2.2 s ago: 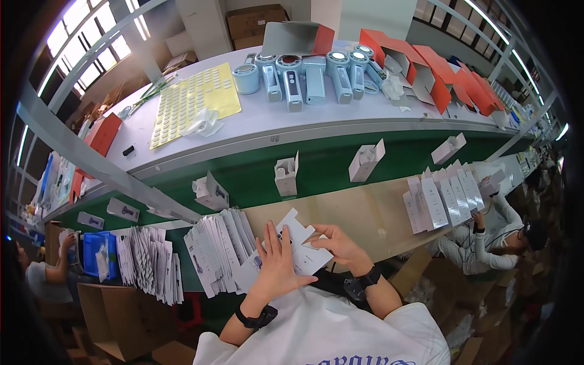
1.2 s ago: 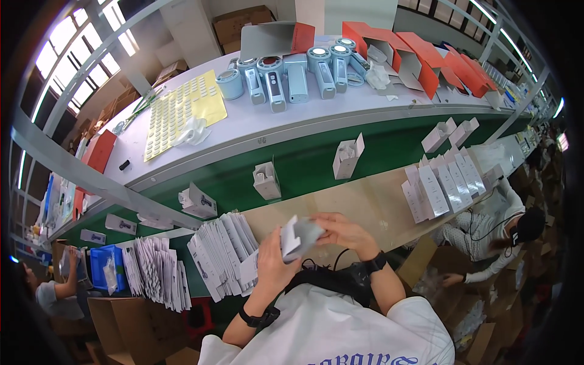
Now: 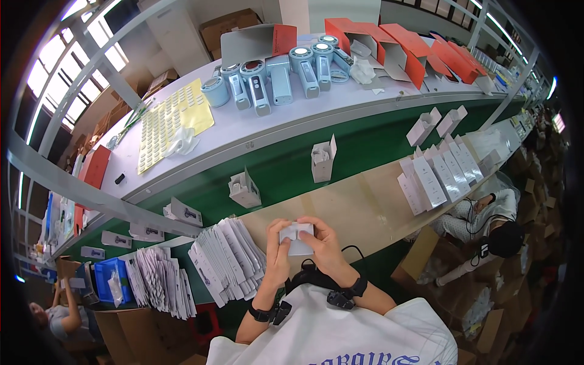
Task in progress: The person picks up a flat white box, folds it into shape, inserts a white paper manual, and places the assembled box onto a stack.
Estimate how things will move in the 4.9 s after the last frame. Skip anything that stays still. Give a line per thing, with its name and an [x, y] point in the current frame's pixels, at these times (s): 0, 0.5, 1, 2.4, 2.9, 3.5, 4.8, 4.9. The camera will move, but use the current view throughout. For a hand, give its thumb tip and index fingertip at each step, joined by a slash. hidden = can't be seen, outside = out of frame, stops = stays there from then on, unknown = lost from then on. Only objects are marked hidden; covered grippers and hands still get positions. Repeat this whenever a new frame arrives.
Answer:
white folding product box: [297, 238] [297, 239] [299, 239] [306, 245] [303, 244] [357, 211] [406, 198] [406, 198]
left hand: [286, 241]/[287, 227] [290, 236]/[287, 222] [295, 243]/[286, 221] [311, 269]/[300, 230] [312, 272]/[294, 230] [256, 255]/[233, 234] [221, 267]/[208, 265] [220, 268]/[208, 265]
right hand: [302, 235]/[299, 217] [300, 237]/[299, 220] [301, 236]/[300, 220] [314, 246]/[299, 222] [312, 226]/[299, 216] [369, 236]/[373, 216] [348, 220]/[350, 208] [338, 223]/[340, 211]

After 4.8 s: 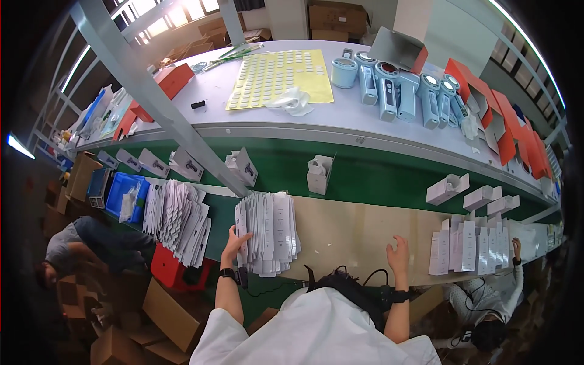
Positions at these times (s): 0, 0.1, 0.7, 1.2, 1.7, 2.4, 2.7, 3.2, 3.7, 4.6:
white folding product box: [241, 234] [242, 233] [341, 255] [344, 250] [359, 247] [392, 250] [393, 253] [395, 258] [388, 254] [382, 251]
left hand: [252, 234]/[237, 226] [251, 236]/[237, 226] [324, 292]/[333, 244] [334, 284]/[345, 238] [339, 269]/[335, 226] [357, 251]/[352, 232] [358, 254]/[356, 225] [353, 262]/[356, 229] [346, 251]/[347, 237] [347, 248]/[350, 236]
right hand: [389, 247]/[395, 237] [381, 245]/[387, 236] [353, 264]/[347, 248] [352, 269]/[353, 251] [373, 252]/[363, 239] [373, 255]/[381, 230] [373, 255]/[380, 229] [371, 256]/[382, 222] [372, 251]/[373, 223] [362, 250]/[365, 230]

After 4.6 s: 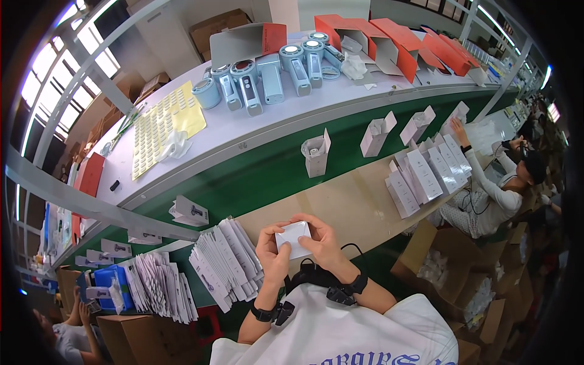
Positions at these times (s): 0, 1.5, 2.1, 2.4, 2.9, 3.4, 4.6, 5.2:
white folding product box: [294, 240] [298, 244] [296, 244] [375, 195] [411, 189] stops
white folding product box: hidden hidden hidden hidden [212, 252] [207, 267] [270, 238] [298, 233]
left hand: [287, 244]/[282, 232] [307, 261]/[293, 233] [318, 276]/[310, 253] [214, 242]/[192, 240] [228, 260]/[212, 258] [232, 266]/[207, 261] [294, 244]/[260, 226] [287, 242]/[273, 225]
right hand: [301, 239]/[294, 220] [300, 236]/[292, 221] [314, 229]/[304, 236] [383, 219]/[389, 204] [395, 213]/[403, 202] [327, 230]/[326, 219] [301, 242]/[294, 219] [310, 233]/[303, 206]

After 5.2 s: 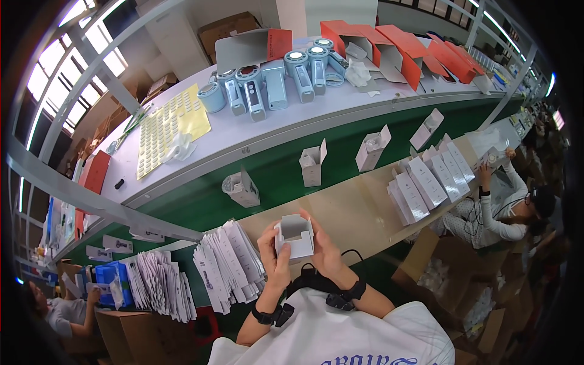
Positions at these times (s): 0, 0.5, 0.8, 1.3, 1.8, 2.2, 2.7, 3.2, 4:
white folding product box: [295, 237] [295, 247] [295, 245] [300, 248] [370, 200] [417, 185] stops
white folding product box: hidden hidden hidden hidden hidden [208, 257] [284, 248] [282, 252] [287, 240]
left hand: [286, 246]/[273, 229] [285, 250]/[285, 241] [289, 249]/[284, 237] [288, 244]/[283, 233] [217, 252]/[200, 250] [221, 266]/[207, 266] [298, 274]/[294, 250] [299, 285]/[299, 239] [302, 255]/[278, 232]
right hand: [309, 238]/[303, 212] [305, 241]/[298, 224] [301, 243]/[297, 226] [309, 231]/[297, 222] [378, 227]/[383, 210] [418, 213]/[424, 201] [313, 244]/[302, 236] [318, 264]/[306, 248] [319, 241]/[306, 226]

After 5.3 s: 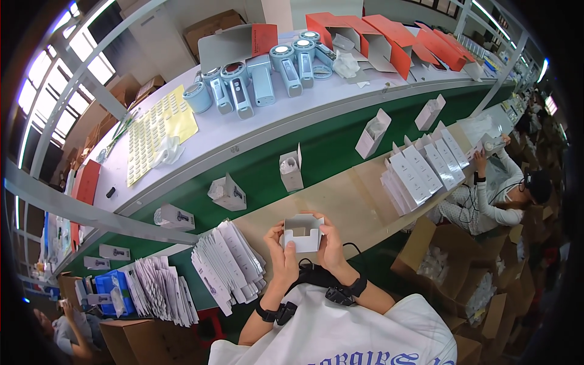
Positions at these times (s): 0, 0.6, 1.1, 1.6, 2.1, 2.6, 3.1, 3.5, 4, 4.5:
white folding product box: [301, 234] [296, 237] [299, 237] [301, 237] [306, 240] [302, 245] [303, 246] [375, 203] [392, 186] [407, 186]
left hand: [290, 243]/[281, 228] [287, 242]/[287, 230] [292, 242]/[291, 229] [294, 243]/[287, 222] [303, 259]/[286, 217] [307, 263]/[295, 232] [313, 268]/[305, 237] [211, 246]/[192, 250] [213, 257]/[203, 263] [222, 267]/[216, 264]
right hand: [318, 226]/[308, 212] [313, 235]/[305, 210] [306, 239]/[300, 220] [303, 238]/[301, 220] [303, 235]/[300, 219] [306, 239]/[296, 223] [313, 233]/[303, 236] [372, 229]/[374, 215] [390, 209]/[391, 196] [390, 198]/[400, 190]

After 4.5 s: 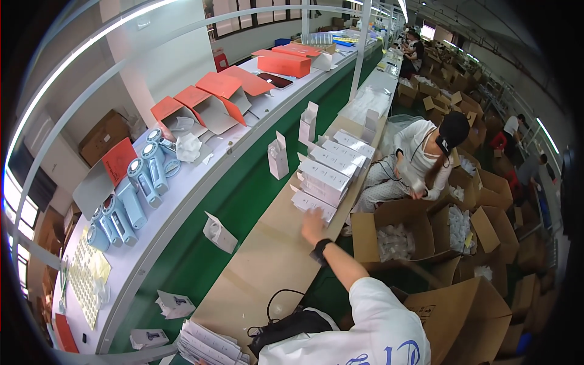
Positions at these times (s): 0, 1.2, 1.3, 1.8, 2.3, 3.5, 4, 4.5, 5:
white folding product box: hidden [204, 329] [204, 329] [211, 337] [205, 314] [221, 324] [225, 322] [234, 291] [309, 196]
left hand: [207, 360]/[201, 359] [235, 338]/[186, 326] [238, 336]/[187, 320] [254, 344]/[209, 317] [229, 317]/[193, 317] [215, 329]/[211, 320] [221, 324]/[209, 315] [216, 332]/[192, 330] [208, 362]/outside
right hand: [306, 223]/[310, 210] [226, 325]/[215, 316] [229, 324]/[217, 313] [235, 326]/[222, 317] [221, 316]/[210, 305] [226, 317]/[214, 307] [226, 319]/[217, 305] [255, 291]/[248, 281] [318, 219]/[315, 208]

